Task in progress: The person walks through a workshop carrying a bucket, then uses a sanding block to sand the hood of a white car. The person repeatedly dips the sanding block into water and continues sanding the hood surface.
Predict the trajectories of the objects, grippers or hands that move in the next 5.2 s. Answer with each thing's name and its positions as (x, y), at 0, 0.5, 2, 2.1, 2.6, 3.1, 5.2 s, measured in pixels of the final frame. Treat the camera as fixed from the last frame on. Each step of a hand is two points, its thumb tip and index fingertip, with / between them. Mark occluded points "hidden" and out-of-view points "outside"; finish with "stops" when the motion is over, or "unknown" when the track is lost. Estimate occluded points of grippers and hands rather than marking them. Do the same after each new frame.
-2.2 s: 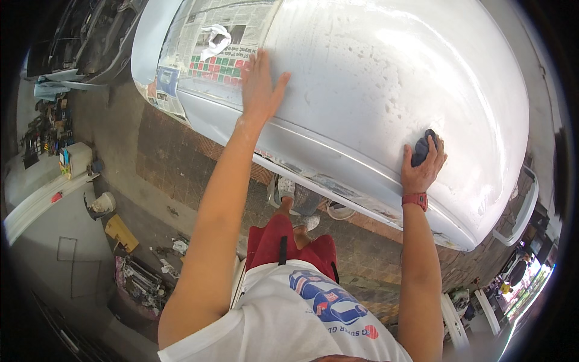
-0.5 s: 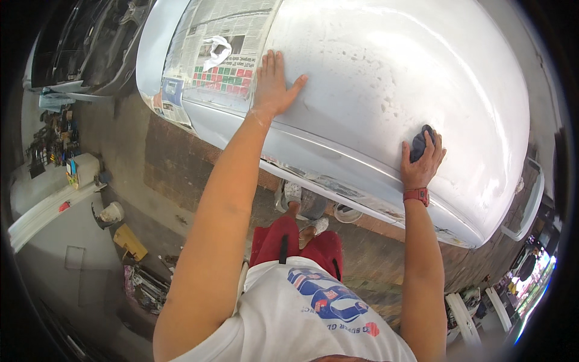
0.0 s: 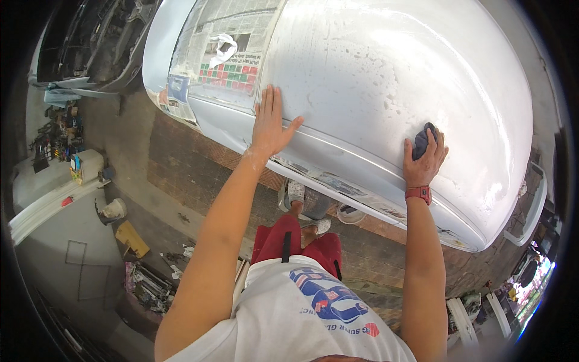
left hand: (300, 118)/(274, 88) (295, 84)/(270, 60) (297, 83)/(259, 73) (297, 83)/(258, 73) (295, 81)/(261, 69) (292, 82)/(264, 69) (328, 95)/(289, 60)

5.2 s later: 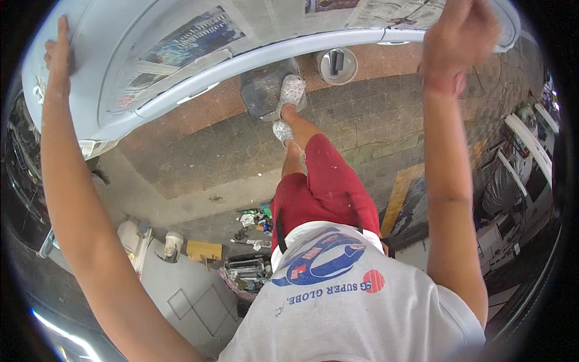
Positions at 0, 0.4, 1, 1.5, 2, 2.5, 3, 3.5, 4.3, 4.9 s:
black sanding block: (340, 62) (340, 62) (340, 62) (340, 62) (340, 62) (340, 62) (336, 61) (336, 83) (326, 84) (326, 84)
left hand: (63, 21)/(46, 46) (88, 88)/(71, 91) (261, 175)/(259, 175) (289, 153)/(284, 152) (313, 148)/(308, 147) (357, 114)/(357, 110) (346, 88)/(347, 84) (337, 82)/(331, 81) (326, 84)/(320, 84) (326, 85)/(320, 84)

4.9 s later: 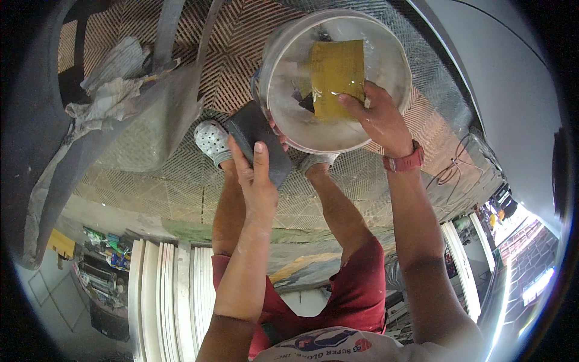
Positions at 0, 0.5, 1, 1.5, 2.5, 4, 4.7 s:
black sanding block: (259, 140) (263, 135) (259, 133) (261, 135) (255, 137) (257, 165) (203, 305)
yellow sandpaper sheet: (337, 78) (368, 87) (357, 83) stops
bunch of wet black sandpaper pieces: hidden hidden hidden hidden (310, 69) (335, 89) (342, 115)
left hand: (255, 142)/(239, 124) (263, 136)/(246, 118) (264, 135)/(247, 116) (266, 140)/(245, 119) (253, 136)/(234, 120) (255, 163)/(237, 141) (205, 299)/(196, 288)
right hand: (342, 97)/(344, 88) (370, 102)/(380, 87) (276, 63)/(280, 55) (301, 81)/(312, 72) (326, 49)/(302, 54) (331, 75)/(320, 73) (432, 85)/(400, 81)

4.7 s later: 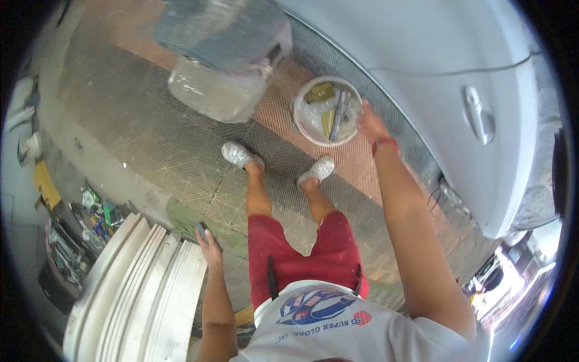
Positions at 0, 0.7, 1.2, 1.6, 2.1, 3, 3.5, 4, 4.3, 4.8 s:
black sanding block: (204, 234) (155, 252) (134, 239) (75, 200) (40, 160) (24, 113) hidden hidden hidden hidden
left hand: (208, 231)/(200, 228) (155, 247)/(145, 246) (129, 239)/(130, 245) (72, 192)/(73, 202) (39, 151)/(40, 157) (24, 108)/(25, 115) unknown
right hand: (363, 102)/(357, 109) (356, 152)/(373, 144) (204, 81)/(219, 73) (51, 32)/(57, 24) (70, 44)/(78, 36) unknown

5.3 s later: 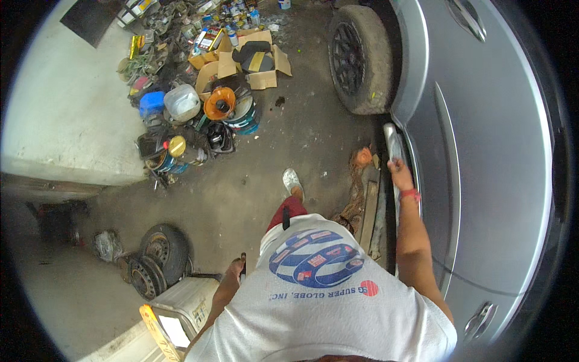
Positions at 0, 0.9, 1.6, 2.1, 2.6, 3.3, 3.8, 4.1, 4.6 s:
black sanding block: (243, 263) (271, 128) (261, 56) (293, 76) (293, 65) (295, 69) stops
left hand: (246, 249)/(244, 251) (271, 119)/(271, 131) (261, 52)/(261, 61) (290, 71)/(292, 83) (291, 62)/(292, 70) (293, 66)/(293, 75) stops
right hand: (391, 165)/(395, 161) (349, 57)/(352, 61) (314, 22)/(318, 25) (289, 49)/(291, 50) (277, 59)/(282, 57) (271, 65)/(268, 64) (281, 58)/(280, 57) (278, 45)/(276, 43) (271, 39)/(270, 37)

